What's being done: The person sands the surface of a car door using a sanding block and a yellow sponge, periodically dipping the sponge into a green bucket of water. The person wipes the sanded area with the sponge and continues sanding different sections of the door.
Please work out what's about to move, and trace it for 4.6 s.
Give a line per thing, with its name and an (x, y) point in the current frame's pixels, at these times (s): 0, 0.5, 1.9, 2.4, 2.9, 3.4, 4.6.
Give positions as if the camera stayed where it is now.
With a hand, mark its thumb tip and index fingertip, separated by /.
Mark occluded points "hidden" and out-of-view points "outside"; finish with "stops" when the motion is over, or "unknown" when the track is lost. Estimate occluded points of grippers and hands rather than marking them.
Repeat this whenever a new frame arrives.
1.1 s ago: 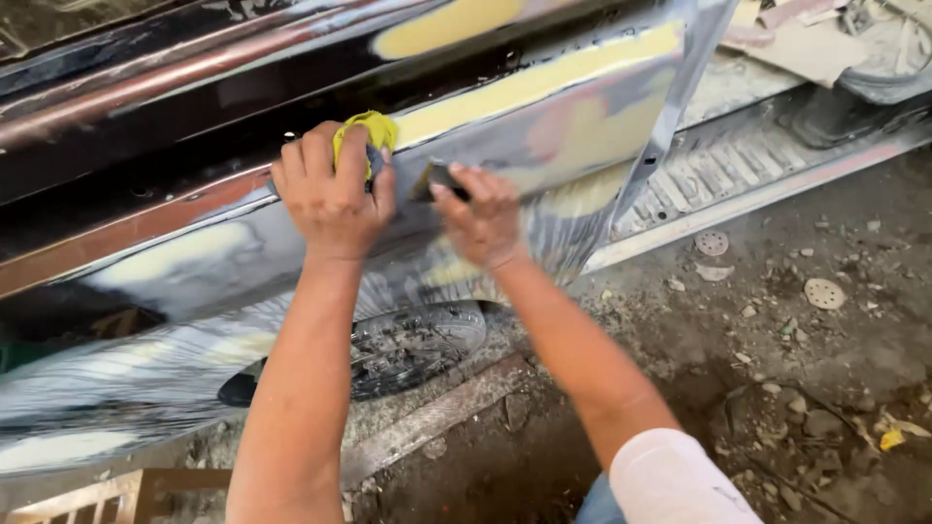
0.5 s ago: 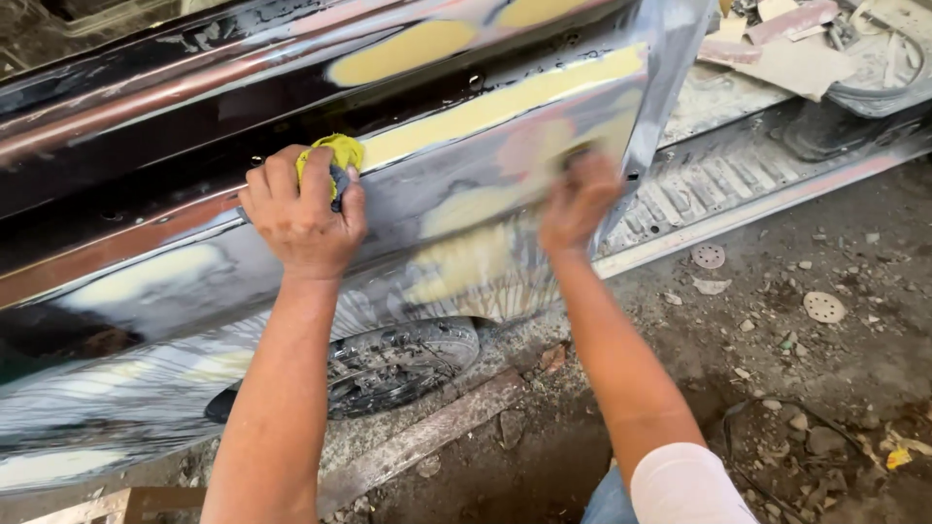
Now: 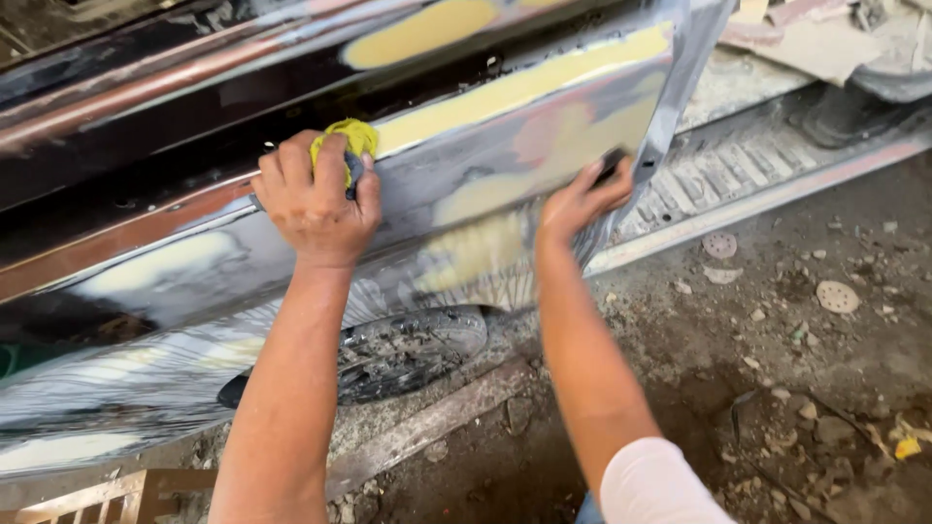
yellow sponge cloth: (347, 146) (347, 146) (387, 141) (413, 140) (409, 136) (413, 138) (413, 143)
dark sanding block with sandpaper: (609, 166) (631, 166) (495, 217) (494, 225) (453, 237) (426, 247) (464, 218)
left hand: (363, 158)/(340, 137) (364, 159)/(339, 138) (401, 159)/(383, 134) (424, 171)/(408, 133) (420, 165)/(404, 131) (425, 169)/(409, 131) (425, 177)/(410, 136)
right hand: (593, 165)/(618, 161) (620, 165)/(634, 167) (476, 215)/(515, 208) (476, 221)/(513, 219) (438, 233)/(479, 227) (442, 246)/(459, 237) (442, 226)/(487, 210)

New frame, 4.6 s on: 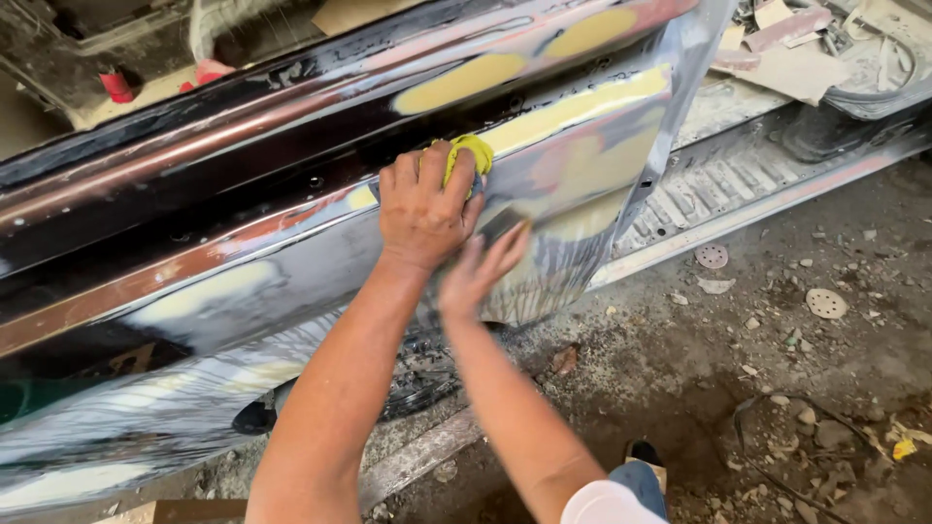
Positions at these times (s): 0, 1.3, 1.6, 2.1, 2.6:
yellow sponge cloth: (467, 157) (484, 176) (587, 229) (492, 273) (253, 363)
dark sanding block with sandpaper: (501, 227) (621, 100) (591, 120) (487, 212) (229, 310)
left hand: (477, 190)/(467, 152) (497, 186)/(479, 165) (604, 229)/(586, 149) (481, 252)/(482, 230) (226, 342)/(234, 331)
right hand: (481, 235)/(523, 219) (637, 109)/(670, 79) (610, 133)/(654, 103) (501, 227)/(511, 195) (232, 329)/(242, 292)

